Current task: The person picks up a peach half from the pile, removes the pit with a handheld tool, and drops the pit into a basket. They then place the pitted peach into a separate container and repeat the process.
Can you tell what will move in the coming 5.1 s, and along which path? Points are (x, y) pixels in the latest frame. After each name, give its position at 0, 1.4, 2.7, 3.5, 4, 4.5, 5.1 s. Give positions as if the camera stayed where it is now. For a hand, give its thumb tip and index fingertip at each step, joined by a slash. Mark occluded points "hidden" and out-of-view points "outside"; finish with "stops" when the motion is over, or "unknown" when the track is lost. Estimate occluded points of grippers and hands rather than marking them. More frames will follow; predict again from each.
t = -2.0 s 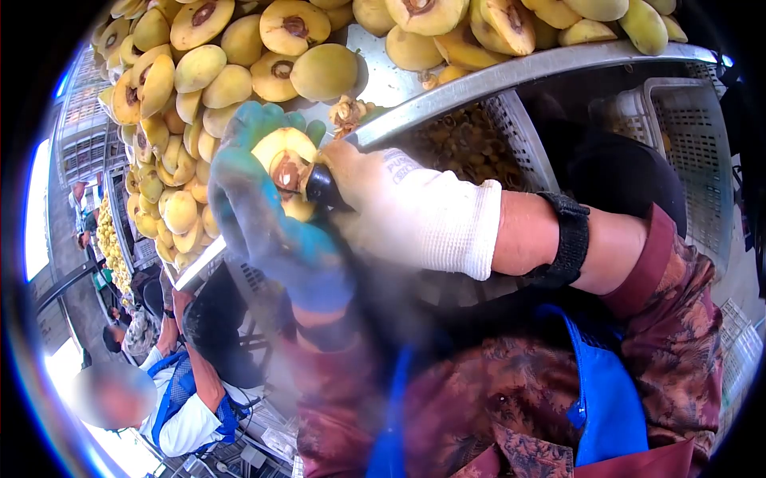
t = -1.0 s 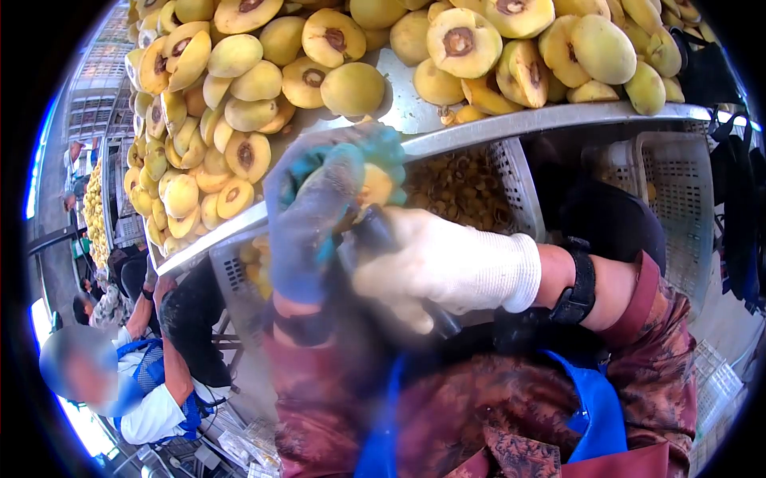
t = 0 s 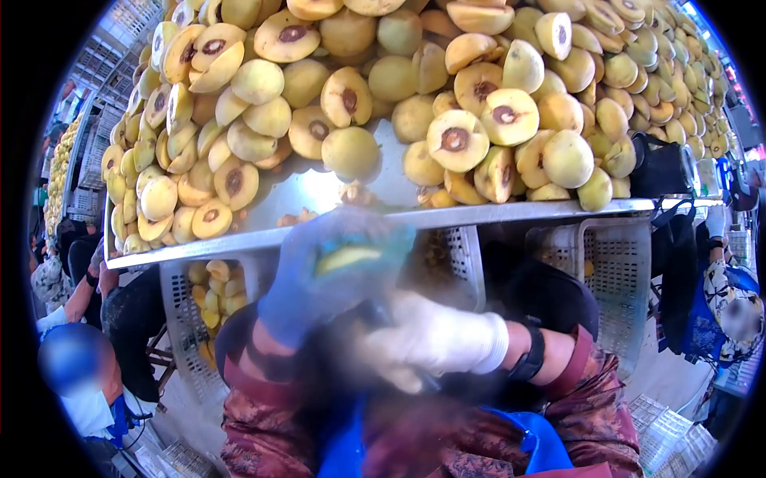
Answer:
black-handled pitting tool: (381, 318) hidden (397, 258) (369, 238) (360, 265) (364, 268) (380, 303)
yellow peach half: (348, 257) (340, 229) hidden hidden hidden hidden hidden
yellow peach half: (351, 153) (351, 153) (348, 155) (340, 225) (337, 241) (348, 223) (353, 250)
left hand: (386, 276)/(381, 237) (307, 210)/(343, 174) (350, 183)/(368, 122) (302, 204)/(344, 170) (337, 230)/(332, 187) (330, 219)/(347, 173) (394, 263)/(395, 230)
right hand: (356, 355)/(368, 344) (349, 301)/(353, 285) (405, 284)/(406, 247) (367, 264)/(374, 224) (357, 284)/(365, 258) (354, 299)/(362, 258) (367, 344)/(377, 329)

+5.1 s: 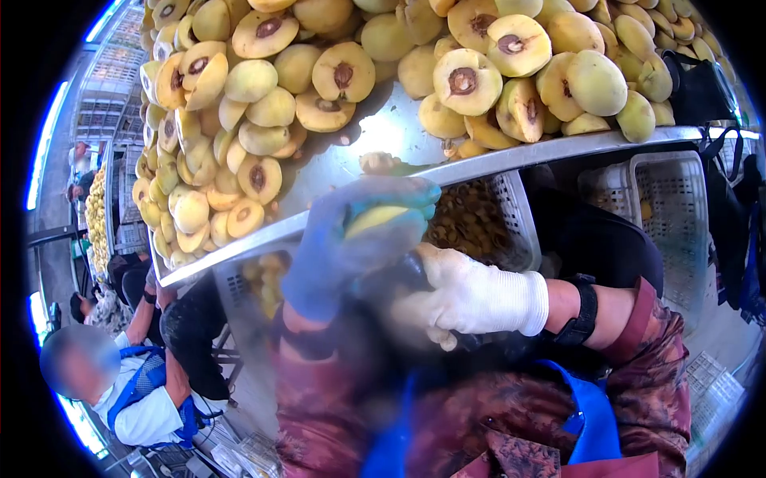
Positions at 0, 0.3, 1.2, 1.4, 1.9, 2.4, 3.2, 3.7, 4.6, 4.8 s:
black-handled pitting tool: (407, 272) (409, 277) (400, 302) (395, 315) (387, 345) (389, 362) (344, 334) (357, 292) (368, 309) (380, 290)
yellow peach half: (377, 220) (379, 222) (382, 249) (376, 258) (363, 285) (350, 304) (327, 261) (345, 214) (285, 212) (222, 263)
left hand: (413, 228)/(414, 191) (418, 231)/(419, 195) (413, 271)/(417, 226) (408, 286)/(415, 232) (399, 324)/(400, 253) (392, 344)/(388, 265) (328, 262)/(349, 200) (346, 212)/(338, 156) (214, 201)/(282, 151) (161, 263)/(211, 205)
right hand: (395, 320)/(407, 301) (399, 318)/(411, 301) (384, 344)/(393, 329) (384, 354)/(397, 342) (381, 386)/(400, 380) (377, 408)/(389, 383) (346, 385)/(366, 378) (333, 338)/(357, 328) (353, 363)/(353, 330) (373, 333)/(368, 297)

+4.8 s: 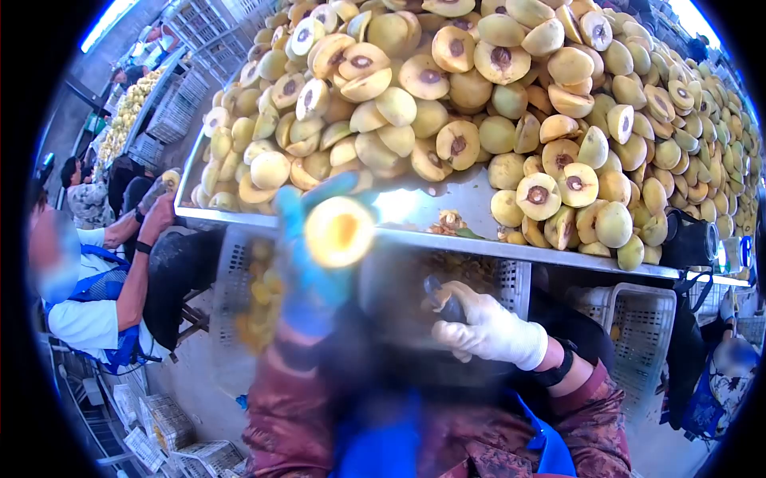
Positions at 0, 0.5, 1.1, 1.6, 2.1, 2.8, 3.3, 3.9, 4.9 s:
black-handled pitting tool: (448, 306) (451, 320) (527, 240) (529, 217) (484, 241) (461, 258) (440, 275) (454, 298) (464, 312)
yellow peach half: (458, 143) (458, 143) (468, 173) (478, 209) (461, 243) (451, 236) (447, 243) (477, 265) (455, 264)
left hand: (280, 198)/(345, 183) (462, 146)/(472, 103) (461, 170)/(474, 147) (485, 218)/(473, 196) (469, 236)/(471, 208) (433, 205)/(463, 193) (465, 240)/(442, 206) (493, 251)/(489, 241) (480, 284)/(489, 260)
right hand: (434, 333)/(431, 309) (447, 342)/(447, 313) (505, 254)/(512, 231) (510, 232)/(528, 201) (484, 251)/(483, 222) (449, 274)/(465, 251) (435, 297)/(438, 270) (445, 322)/(441, 303) (446, 341)/(462, 343)

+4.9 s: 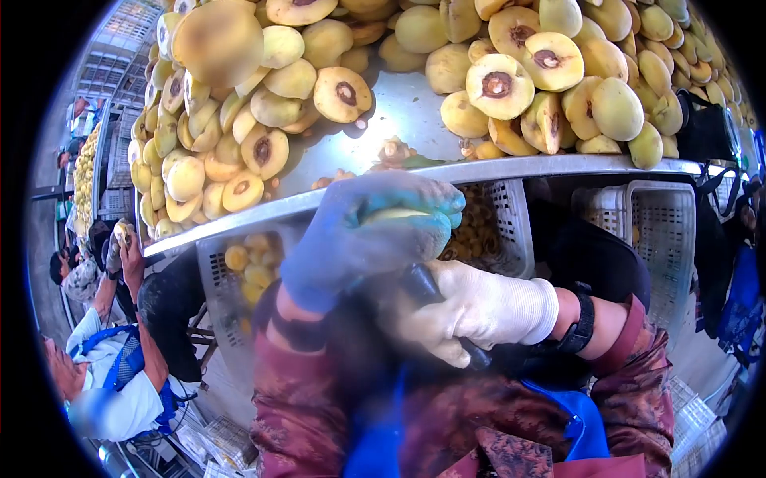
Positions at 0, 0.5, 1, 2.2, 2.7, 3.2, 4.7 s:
black-handled pitting tool: (423, 284) (428, 328) (419, 284) (416, 273) (434, 188) (402, 196) (422, 269)
yellow peach half: hidden hidden hidden hidden (344, 144) (369, 171) (417, 219)
left hand: (431, 243)/(441, 197) (353, 171)/(424, 152) (219, 247)/(196, 217) (338, 140)/(351, 76) (259, 109)/(346, 79) (342, 141)/(365, 99) (400, 192)/(431, 175)
right hand: (404, 334)/(430, 331) (411, 393)/(407, 372) (425, 312)/(418, 282) (425, 300)/(416, 268) (409, 230)/(422, 173) (397, 220)/(411, 189) (412, 324)/(418, 316)

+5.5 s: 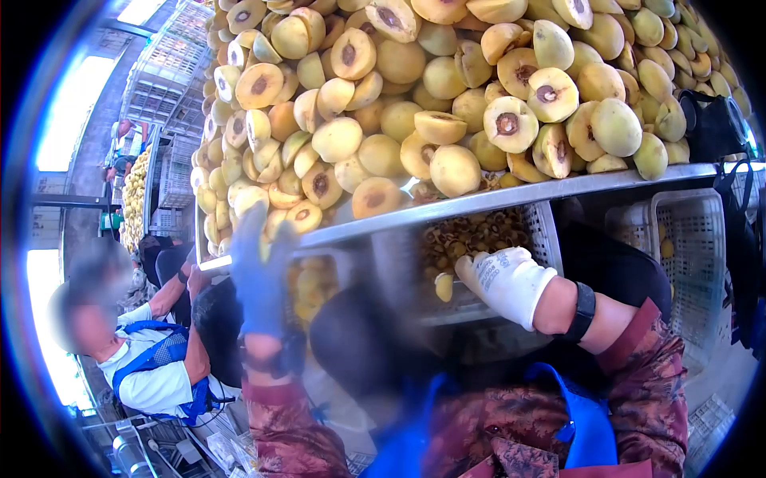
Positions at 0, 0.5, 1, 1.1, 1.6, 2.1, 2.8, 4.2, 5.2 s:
black-handled pitting tool: (447, 252) (448, 242) (433, 231) (435, 229) (432, 228) (426, 244) (448, 267) hidden (427, 223)
yellow peach half: (377, 200) (382, 195) (375, 199) (393, 202) (408, 204) (413, 214) (449, 230) hidden hidden
yellow peach half: (439, 127) (439, 127) (439, 127) (439, 127) (439, 127) (439, 127) (439, 127) (442, 120) (389, 207)
left hand: (286, 229)/(261, 210) (382, 203)/(370, 179) (337, 176)/(380, 168) (364, 178)/(404, 174) (371, 193)/(398, 166) (397, 204)/(399, 177) (431, 215)/(446, 207) (446, 135)/(424, 92) (340, 186)/(383, 154)
right hand: (476, 283)/(471, 273) (459, 258)/(459, 236) (424, 256)/(436, 217) (426, 251)/(439, 217) (428, 248)/(436, 219) (422, 262)/(424, 232) (439, 303)/(436, 296) (487, 254)/(495, 250) (421, 250)/(426, 211)

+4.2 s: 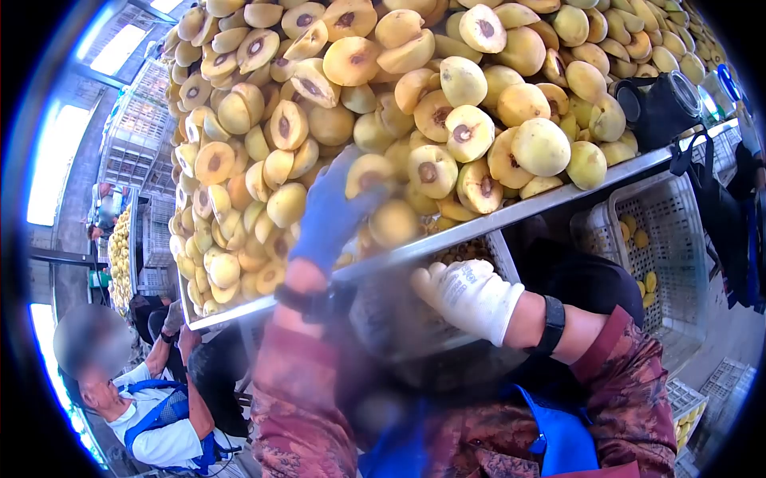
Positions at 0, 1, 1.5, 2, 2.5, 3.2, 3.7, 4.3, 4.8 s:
black-handled pitting tool: hidden (364, 279) (357, 291) (353, 298) (351, 294) (365, 308) (373, 320) (367, 330) hidden
yellow peach half: (371, 178) (324, 273) (325, 278) (325, 281) (328, 278) (346, 284) (363, 286) (360, 294) (300, 286)
left hand: (374, 193)/(352, 153) (279, 262)/(314, 227) (284, 276)/(315, 234) (288, 279)/(307, 243) (286, 278)/(311, 236) (313, 264)/(343, 240) (337, 275)/(364, 248) (341, 289)/(373, 261) (256, 272)/(293, 242)
right hand: (426, 296)/(431, 292) (362, 303)/(362, 268) (362, 313)/(357, 282) (353, 313)/(352, 291) (353, 307)/(350, 287) (359, 335)/(364, 325) (370, 341)/(376, 323) (367, 351)/(387, 361) (430, 320)/(427, 313)

